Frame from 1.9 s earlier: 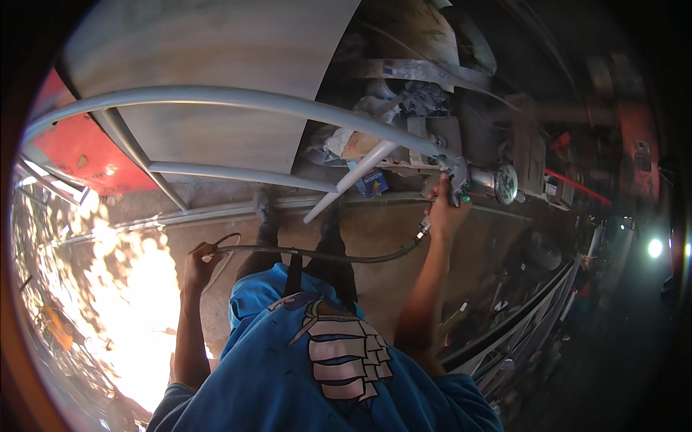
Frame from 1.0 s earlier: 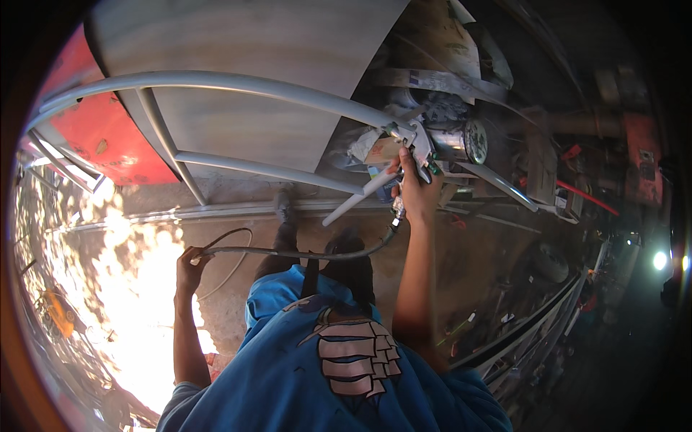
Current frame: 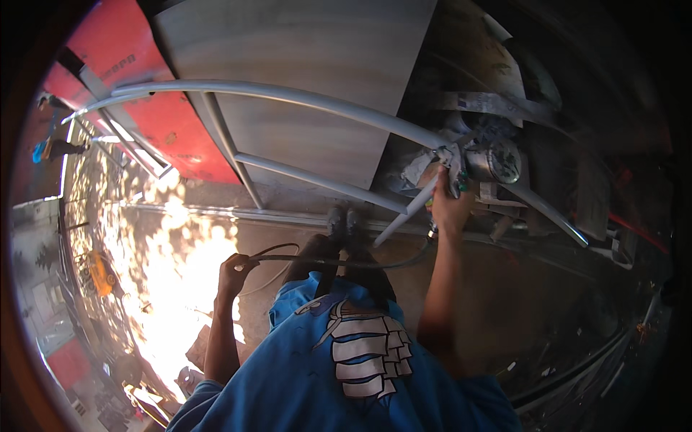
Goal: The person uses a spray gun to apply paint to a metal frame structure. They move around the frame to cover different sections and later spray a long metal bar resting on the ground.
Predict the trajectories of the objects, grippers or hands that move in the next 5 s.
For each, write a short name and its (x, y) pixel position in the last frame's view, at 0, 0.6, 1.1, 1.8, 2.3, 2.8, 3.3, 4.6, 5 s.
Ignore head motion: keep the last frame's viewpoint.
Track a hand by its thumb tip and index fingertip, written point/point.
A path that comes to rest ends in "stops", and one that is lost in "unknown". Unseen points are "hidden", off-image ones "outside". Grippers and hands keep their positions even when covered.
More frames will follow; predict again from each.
metal paint spray gun with cup: (463, 164) (461, 157) (455, 162) (364, 110) (444, 153) (288, 87) (397, 116) (323, 95) (251, 77)
black air hose: (341, 262) (334, 258) (315, 248) (278, 236) (299, 241) (259, 235) (275, 231) (259, 233) (248, 224)
left hand: (254, 265)/(251, 262) (244, 270)/(240, 266) (233, 242)/(231, 237) (202, 234)/(200, 231) (219, 230)/(219, 225) (190, 252)/(188, 249) (206, 226)/(205, 220) (201, 224)/(201, 218) (191, 223)/(191, 220)
right hand: (438, 169)/(438, 174) (441, 157)/(438, 170) (430, 158)/(430, 166) (339, 115)/(339, 130) (413, 148)/(413, 154) (267, 98)/(274, 109) (372, 112)/(377, 129) (300, 104)/(310, 118) (239, 88)/(244, 98)

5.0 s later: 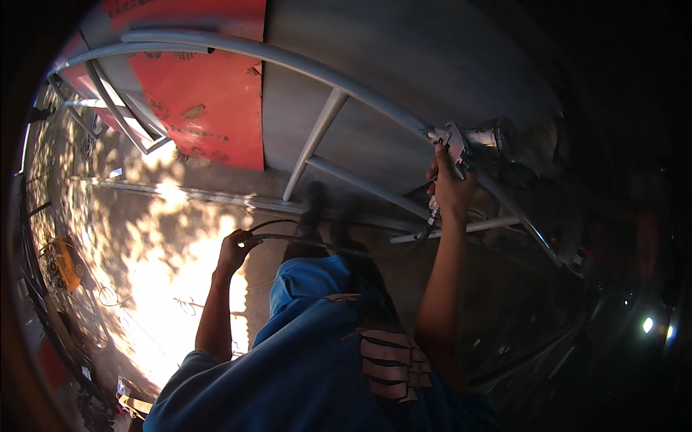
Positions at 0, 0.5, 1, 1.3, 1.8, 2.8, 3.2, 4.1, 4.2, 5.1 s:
metal paint spray gun with cup: (460, 144) (451, 120) (501, 185) (449, 133) (470, 185) (481, 371) (476, 390) outside outside (402, 96)
black air hose: (341, 248) (343, 246) (355, 253) (333, 245) (318, 243) (331, 270) (327, 281) (274, 355) (280, 354) (293, 281)
left hand: (258, 244)/(255, 238) (260, 249)/(256, 244) (273, 243)/(271, 237) (254, 249)/(251, 245) (236, 262)/(232, 258) (310, 271)/(308, 264) (301, 274)/(308, 260) (244, 325)/(266, 314) (238, 327)/(252, 318) (228, 294)/(235, 295)
right hand: (440, 145)/(435, 154) (430, 122)/(427, 134) (478, 178)/(479, 184) (423, 134)/(422, 142) (469, 193)/(449, 170) (469, 370)/(477, 357) (456, 385)/(469, 377) outside/(328, 416) outside/(346, 420) (370, 103)/(378, 116)

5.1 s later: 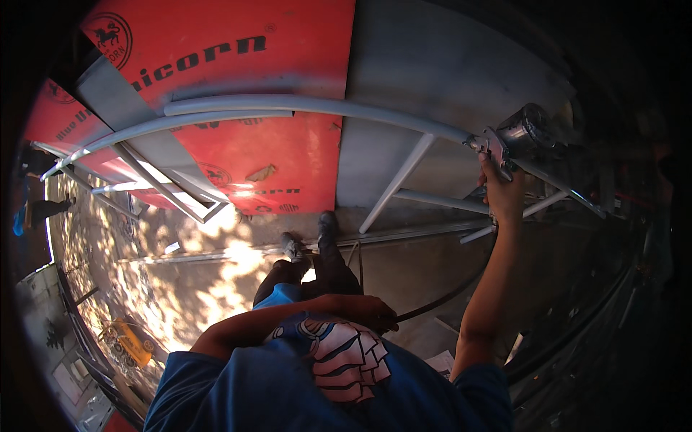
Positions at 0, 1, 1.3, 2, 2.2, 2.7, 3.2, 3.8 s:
metal paint spray gun with cup: (501, 144) (513, 162) (463, 132) (429, 108) (449, 120) (325, 81) (343, 79) (332, 85)
black air hose: (443, 299) (422, 316) (402, 309) (372, 296) (371, 300) (356, 278) (348, 280) (345, 279)
left hand: (393, 329)/(391, 328) (371, 344)/(358, 343) (353, 345)/(342, 345) (326, 337)/(317, 337) (325, 338)/(316, 337) (317, 338)/(310, 336) (308, 334)/(304, 332) (306, 340)/(301, 337)
right hand: (482, 153)/(485, 160) (489, 170)/(490, 181) (438, 143)/(442, 158) (404, 124)/(413, 135) (421, 133)/(432, 142) (306, 102)/(316, 112) (325, 100)/(336, 111) (315, 105)/(327, 119)

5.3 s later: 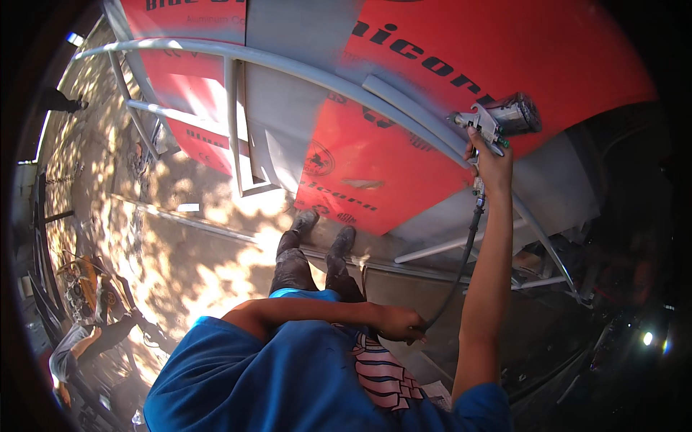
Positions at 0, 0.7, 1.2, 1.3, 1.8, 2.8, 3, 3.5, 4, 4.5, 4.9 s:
metal paint spray gun with cup: (488, 122) (506, 152) (451, 95) (438, 77) (463, 98) (415, 78) (439, 109) (521, 251) (488, 312) (463, 260) (470, 249)
black air hose: (454, 286) (451, 289) (433, 267) (430, 263) (440, 269) (416, 265) (417, 275) (422, 337) (388, 327) (392, 308) (397, 301)
left hand: (425, 340)/(413, 338) (402, 343)/(388, 341) (398, 335)/(387, 331) (400, 328)/(390, 325) (395, 335)/(383, 332) (392, 331)/(380, 329) (387, 340)/(374, 338) (363, 355)/(360, 347) (348, 269)/(344, 264) (330, 270)/(331, 265) (373, 291)/(379, 280)
right hand: (470, 126)/(469, 137) (485, 154)/(489, 164) (431, 102)/(433, 114) (419, 84)/(419, 95) (443, 106)/(447, 121) (392, 91)/(396, 107) (417, 119)/(421, 129) (504, 248)/(505, 246) (475, 308)/(474, 301) (452, 266)/(445, 259) (457, 254)/(448, 246)

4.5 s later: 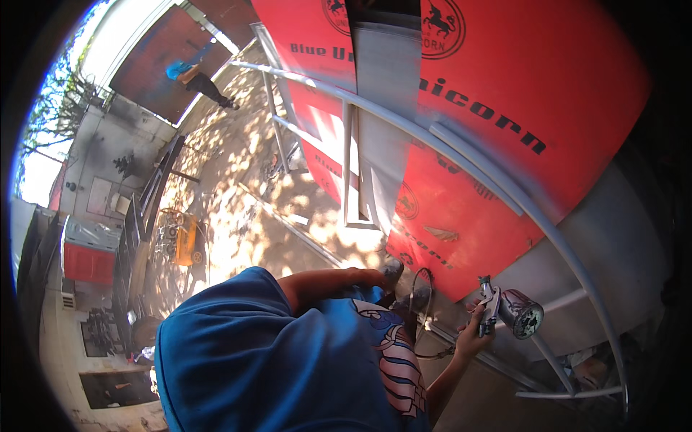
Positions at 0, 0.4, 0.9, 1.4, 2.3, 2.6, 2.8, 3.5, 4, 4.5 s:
metal paint spray gun with cup: (496, 307) (498, 285) (455, 235) (379, 197) (434, 147) (417, 121) (387, 99) (408, 113) (349, 81) (370, 94)
black air hose: (423, 355) (425, 341) (382, 310) (324, 263) (374, 255) (369, 233) (368, 212) (347, 213) (331, 189) (311, 172)
left hand: (382, 294)/(385, 292) (405, 319)/(417, 314) (401, 283)/(415, 270) (305, 227)/(324, 213) (335, 249)/(348, 252) (334, 233)/(344, 238) (327, 222)/(335, 227) (311, 217)/(319, 223) (294, 204)/(301, 207) (278, 189)/(285, 194)
right hand: (481, 308)/(479, 302) (481, 284)/(477, 279) (445, 254)/(442, 248) (360, 192)/(369, 193) (413, 148)/(417, 160) (402, 127)/(407, 136) (374, 106)/(379, 113) (395, 119)/(400, 127) (340, 88)/(345, 94) (362, 101)/(366, 108)

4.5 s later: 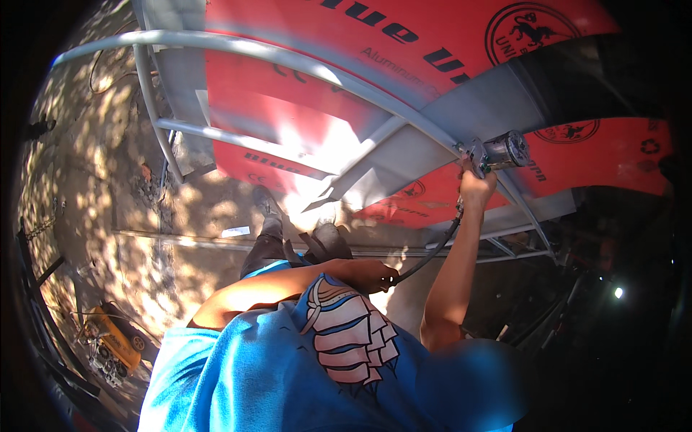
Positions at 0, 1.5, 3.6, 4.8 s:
metal paint spray gun with cup: (484, 156) (488, 163) (403, 83) (280, 12)
black air hose: (430, 255) (423, 271) (363, 224) (285, 190)
left hand: (383, 284)/(391, 284) (379, 306)/(388, 295) (325, 261)/(328, 259) (247, 257)/(253, 243)
right hand: (466, 155)/(465, 162) (465, 162)/(465, 164) (379, 84)/(381, 95) (255, 32)/(261, 42)

